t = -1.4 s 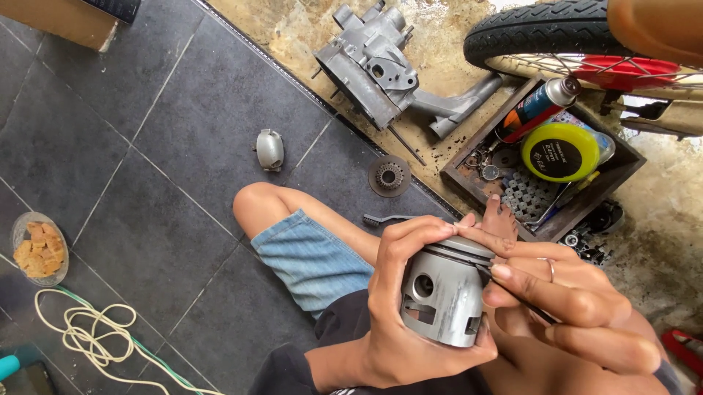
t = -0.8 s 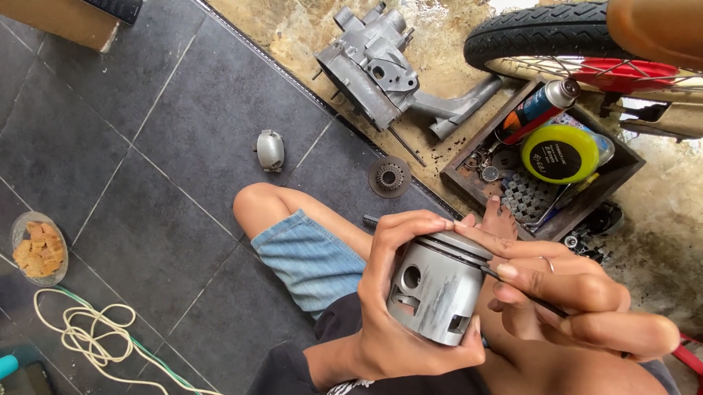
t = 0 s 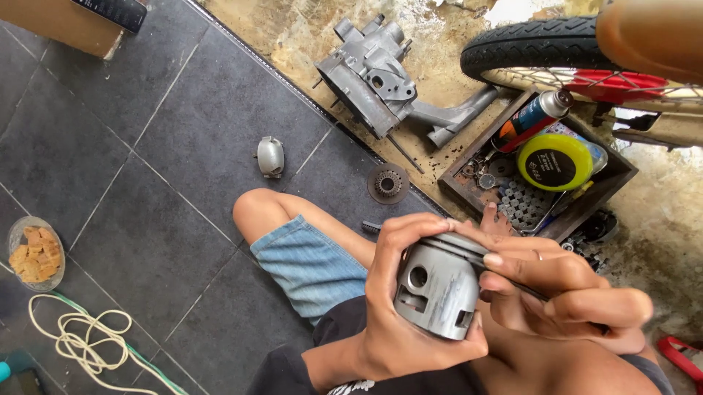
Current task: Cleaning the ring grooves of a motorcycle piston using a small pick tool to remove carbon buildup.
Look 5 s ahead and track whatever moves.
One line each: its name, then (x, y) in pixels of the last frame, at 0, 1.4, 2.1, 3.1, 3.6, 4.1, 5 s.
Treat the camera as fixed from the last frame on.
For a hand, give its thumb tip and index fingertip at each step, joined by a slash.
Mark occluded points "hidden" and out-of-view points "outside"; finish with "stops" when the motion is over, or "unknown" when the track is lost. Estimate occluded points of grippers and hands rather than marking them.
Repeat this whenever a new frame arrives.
silver motorcycle piston: (442, 286) (444, 292) (444, 298) (449, 302) (437, 264) (407, 210) (386, 208)
thin metal pick tool: (540, 296) (582, 283) (592, 300) hidden hidden hidden hidden
small dark cleaning brush: (371, 228) (371, 228) (371, 228) (371, 228) (371, 228) (392, 226) (433, 221)
left hand: (476, 313)/(439, 223) (463, 341)/(449, 228) (450, 351)/(454, 239) (482, 345)/(432, 261) (448, 320)/(449, 193) (382, 221)/(428, 167) (389, 232)/(385, 163)
right hand: (498, 299)/(571, 301) (568, 292)/(559, 270) (569, 313)/(561, 289) (413, 205)/(412, 222) (392, 235)/(384, 208) (470, 225)/(494, 203) (452, 223)/(440, 220)

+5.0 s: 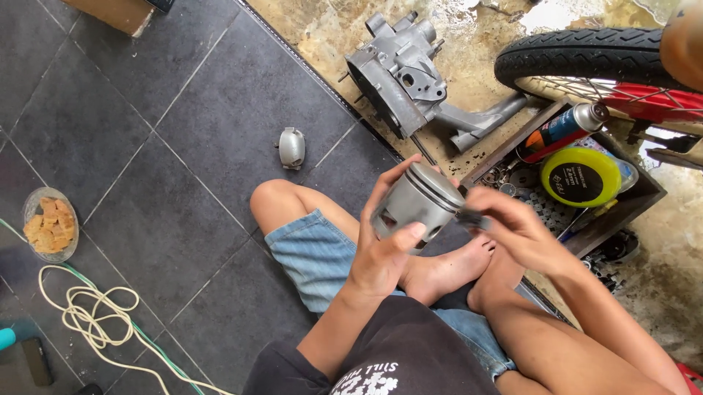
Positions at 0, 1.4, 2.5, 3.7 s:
silver motorcycle piston: (417, 205) (455, 235) (459, 220) (460, 240)
small dark cleaning brush: (476, 221) (536, 226) (491, 247) (511, 201)
left hand: (421, 229)/(418, 160) (494, 266)/(417, 172) (495, 251)/(440, 176) (490, 273)/(463, 197)
right hand: (475, 227)/(461, 223) (474, 256)/(458, 185) (495, 232)/(512, 229) (501, 248)/(454, 195)

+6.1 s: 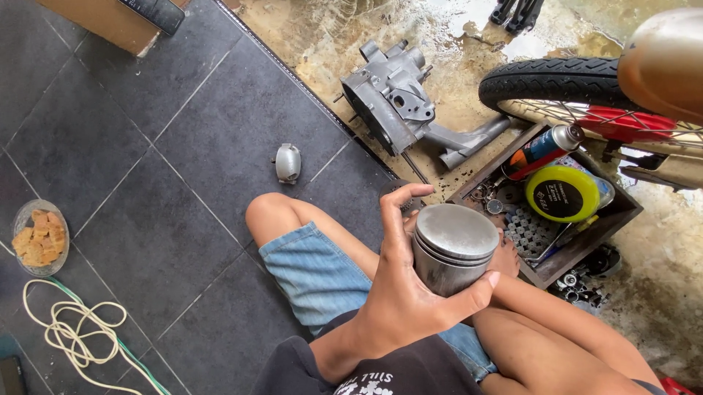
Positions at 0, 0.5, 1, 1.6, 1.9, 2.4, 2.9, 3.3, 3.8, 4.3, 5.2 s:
silver motorcycle piston: (453, 249) (450, 268) (444, 218) (452, 234) (451, 238) (451, 239) (446, 234) (444, 236) (441, 241) (448, 243) (463, 248)
thin metal pick tool: hidden hidden hidden (554, 210) (562, 233) (561, 231) (548, 250) (537, 267) (535, 272) (548, 272) (535, 281)
left hand: (487, 278)/(432, 187) (458, 288)/(454, 213) (422, 232)/(412, 163) (464, 271)/(444, 189) (456, 256)/(446, 204) (472, 269)/(450, 202) (478, 263)/(454, 193) (479, 262)/(456, 197) (474, 262)/(442, 199) (482, 262)/(450, 198) (498, 273)/(467, 205)

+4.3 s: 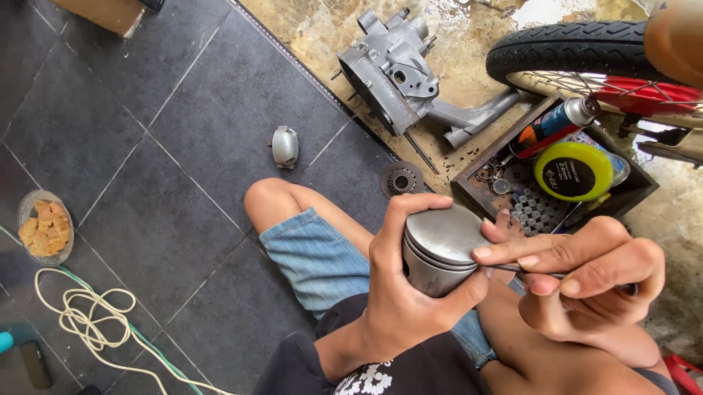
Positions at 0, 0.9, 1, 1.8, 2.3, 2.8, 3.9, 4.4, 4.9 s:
silver motorcycle piston: (444, 249) (461, 253) (458, 251) (462, 260) (462, 256) (456, 256) (464, 257) (466, 264) (474, 256)
thin metal pick tool: (555, 275) (540, 284) (562, 285) (552, 288) (529, 281) (556, 284) (541, 295) (565, 245) (549, 261)
left hand: (481, 268)/(445, 201) (499, 278)/(464, 207) (499, 277)/(468, 205) (495, 275)/(466, 205) (501, 277)/(458, 206) (490, 273)/(455, 202) (496, 277)/(459, 208) (467, 288)/(467, 217) (500, 295)/(495, 205)
right hand: (537, 288)/(586, 277) (520, 295)/(563, 292) (535, 299)/(578, 294) (532, 298)/(556, 299) (507, 305)/(535, 298) (526, 282)/(566, 296) (523, 304)/(550, 309) (553, 254)/(588, 228) (515, 274)/(569, 262)

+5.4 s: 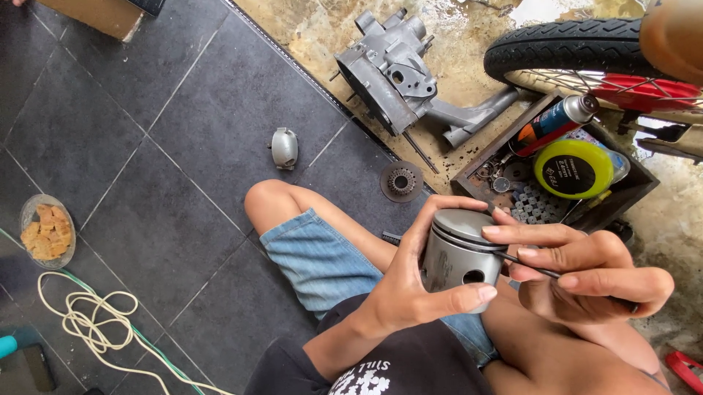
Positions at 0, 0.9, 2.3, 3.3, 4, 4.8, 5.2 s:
silver motorcycle piston: (464, 259) (460, 239) (455, 265) (450, 276) (447, 276) (430, 251) (434, 264)
thin metal pick tool: (558, 276) (530, 279) (530, 300) (509, 307) (524, 314) (491, 263) (508, 287)
left hand: (485, 294)/(483, 204) (490, 274)/(465, 191) (486, 292)/(463, 226) (480, 304)/(459, 238) (475, 302)/(453, 232) (459, 262)/(444, 216) (459, 279)/(446, 231)
right hand: (522, 292)/(581, 280) (520, 299)/(537, 294) (495, 304)/(545, 308) (472, 308)/(518, 320) (484, 303)/(521, 308) (462, 253)/(476, 273) (474, 271)/(496, 289)

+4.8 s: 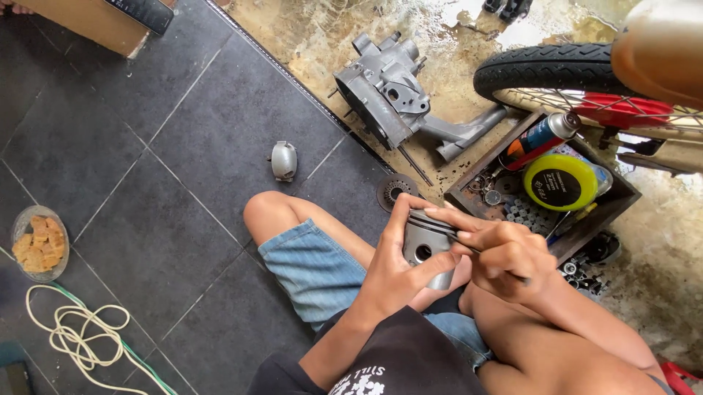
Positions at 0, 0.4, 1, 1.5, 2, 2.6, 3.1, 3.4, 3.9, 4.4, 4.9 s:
silver motorcycle piston: (429, 247) (434, 257) (436, 258) (440, 261) (434, 265) (426, 259) (428, 264) (435, 269) (444, 267) (438, 267) (438, 261)
thin metal pick tool: (487, 258) (503, 281) (506, 282) (506, 286) (511, 293) (492, 283) (513, 275) (530, 285) (501, 293) (506, 297) (482, 276)
left hand: (457, 257)/(442, 214) (457, 271)/(444, 227) (461, 275)/(443, 222) (467, 277)/(445, 224) (459, 281)/(441, 221) (449, 273)/(437, 225) (442, 277)/(440, 227) (446, 283)/(448, 230) (474, 286)/(453, 234) (461, 288)/(443, 228) (463, 275)/(446, 234)
right hand: (460, 249)/(472, 267) (471, 266)/(492, 282) (473, 270)/(505, 289) (467, 273)/(501, 288) (476, 285)/(512, 303) (459, 273)/(478, 284) (478, 260)/(513, 286) (497, 279)/(527, 298) (461, 288)/(486, 297) (464, 281)/(501, 304) (450, 277)/(470, 278)

